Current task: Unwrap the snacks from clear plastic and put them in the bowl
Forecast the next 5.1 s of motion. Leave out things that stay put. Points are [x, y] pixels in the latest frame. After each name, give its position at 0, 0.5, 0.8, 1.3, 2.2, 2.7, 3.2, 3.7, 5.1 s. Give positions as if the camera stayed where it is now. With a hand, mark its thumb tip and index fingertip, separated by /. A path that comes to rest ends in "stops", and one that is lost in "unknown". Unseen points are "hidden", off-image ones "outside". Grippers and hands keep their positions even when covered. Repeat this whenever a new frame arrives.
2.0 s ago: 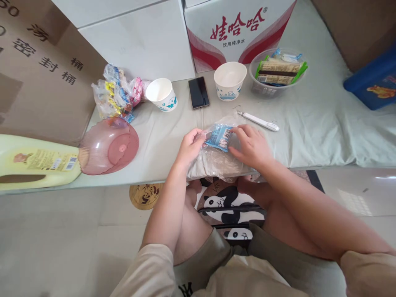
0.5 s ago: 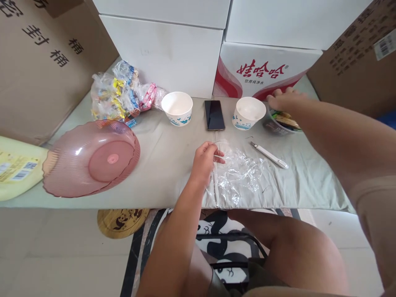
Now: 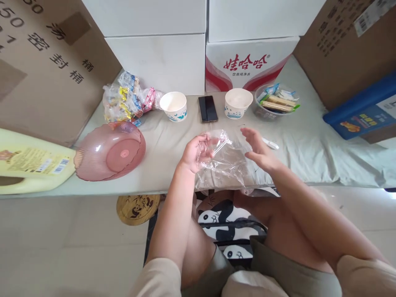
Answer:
clear plastic wrap: [224, 161] [238, 165] [238, 151] [229, 156] [230, 161] [244, 183] [237, 154] [240, 153] [242, 145]
left hand: [209, 137]/[207, 139] [215, 150]/[212, 139] [201, 132]/[194, 128] [200, 138]/[194, 128] [202, 130]/[198, 137] [219, 131]/[226, 141] [233, 144]/[233, 143] [233, 152]/[227, 136] [232, 135]/[226, 125]
right hand: [241, 151]/[240, 131] [261, 134]/[263, 136] [281, 126]/[268, 130] [265, 137]/[272, 122] [260, 155]/[259, 147] [236, 175]/[234, 173] [237, 146]/[241, 146] [253, 142]/[251, 143] [252, 136]/[252, 134]

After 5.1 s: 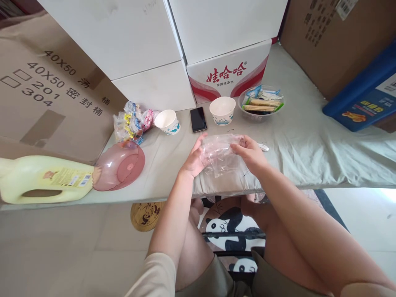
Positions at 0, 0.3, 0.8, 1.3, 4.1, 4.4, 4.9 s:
clear plastic wrap: [221, 153] [220, 155] [220, 155] [230, 145] [222, 108] stops
yellow snack bars: [127, 130] [127, 130] [127, 130] [127, 130] hidden [145, 109] [206, 136]
clear plastic wrap: [123, 131] [123, 131] [123, 131] [123, 131] hidden [145, 108] [206, 133]
left hand: [204, 146]/[207, 136] [215, 151]/[210, 148] [204, 150]/[204, 151] [218, 146]/[211, 141] unknown
right hand: [229, 144]/[233, 141] [230, 151]/[231, 152] [243, 142]/[241, 148] [235, 146]/[237, 147] [196, 150]/[195, 150] [201, 142]/[200, 141] [209, 147]/[205, 138]

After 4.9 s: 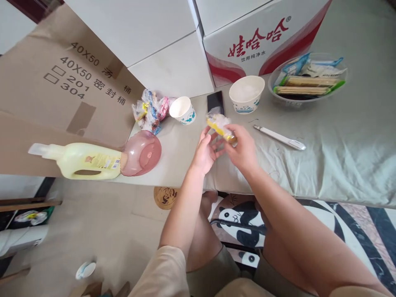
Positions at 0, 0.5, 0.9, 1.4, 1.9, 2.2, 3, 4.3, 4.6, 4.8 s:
yellow snack bars: [221, 130] [215, 144] [213, 146] [220, 157] [223, 152] [211, 137] [210, 140] [222, 154] [220, 157] [220, 157]
clear plastic wrap: [221, 126] [213, 142] [211, 145] [218, 157] [221, 153] [207, 137] [205, 143] [214, 152] [215, 154] [210, 155]
white utility knife: [280, 138] [280, 138] [280, 138] [280, 138] [280, 138] [280, 138] [268, 126] [268, 142] stops
left hand: [210, 132]/[209, 126] [223, 154]/[213, 128] [219, 157]/[211, 128] [222, 170]/[224, 134] [234, 157]/[228, 133] [214, 139]/[207, 127] [217, 138]/[211, 130] [211, 137]/[201, 129] [200, 147]/[195, 139] [198, 144]/[193, 141]
right hand: [223, 142]/[220, 130] [227, 146]/[226, 131] [238, 139]/[235, 137] [232, 147]/[233, 142] [234, 145]/[226, 144] [221, 156]/[210, 148] [270, 139]/[269, 141] [234, 165]/[228, 145] [253, 153]/[249, 154] [239, 160]/[231, 147]

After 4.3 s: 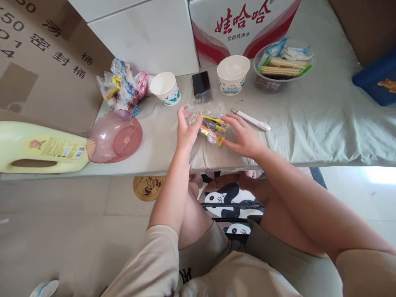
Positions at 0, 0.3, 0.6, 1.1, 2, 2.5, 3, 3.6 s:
yellow snack bars: [212, 130] [210, 133] [210, 133] [210, 133] [226, 127] [303, 60] [286, 57] [273, 54]
clear plastic wrap: [209, 120] [207, 126] [205, 123] [203, 142] [198, 129] [211, 118] [190, 104] [191, 105]
left hand: [200, 114]/[188, 107] [187, 128]/[182, 119] [185, 123]/[181, 120] [187, 131]/[182, 135] [184, 114]/[190, 127] [174, 113]/[179, 127] [176, 108]/[183, 122] [181, 106]/[186, 121]
right hand: [223, 142]/[217, 122] [240, 129]/[236, 131] [228, 135]/[220, 124] [217, 156]/[213, 154] [215, 128]/[215, 121] [277, 66]/[287, 58] unknown

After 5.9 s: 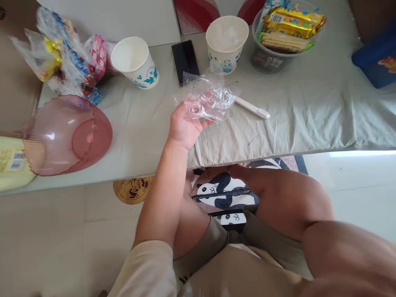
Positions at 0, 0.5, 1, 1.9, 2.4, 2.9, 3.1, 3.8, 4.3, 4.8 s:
clear plastic wrap: [206, 98] [205, 96] [193, 106] [197, 104] [193, 101] [198, 104] [196, 111] [202, 118] [203, 118] [200, 108]
left hand: [192, 96]/[197, 101] [196, 97]/[196, 104] [179, 104]/[179, 116] [177, 113]/[174, 129] [170, 114]/[169, 131] [186, 115]/[188, 112] [180, 116]/[183, 119] [185, 136]/[177, 131] [171, 121]/[158, 112] [158, 111]/[157, 116]

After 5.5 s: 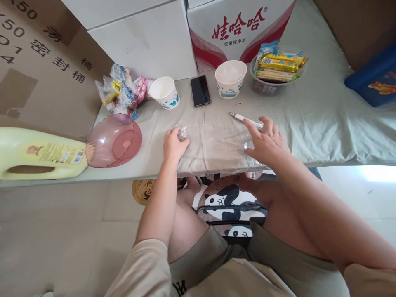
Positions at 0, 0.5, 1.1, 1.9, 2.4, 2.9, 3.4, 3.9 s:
clear plastic wrap: [215, 144] [223, 163] [219, 137] [217, 134] [215, 151] [214, 137] [218, 137] [217, 124]
left hand: [187, 140]/[185, 132] [202, 137]/[203, 123] [207, 131]/[209, 129] [203, 132]/[200, 131] [202, 142]/[201, 130] [209, 134]/[209, 132] [208, 138]/[202, 128] [222, 136]/[218, 127]
right hand: [245, 148]/[243, 122] [222, 154]/[219, 139] [226, 144]/[221, 136] [245, 122]/[243, 113] [221, 138]/[212, 141] [221, 138]/[221, 135] [228, 133]/[238, 125] [224, 131]/[229, 132]

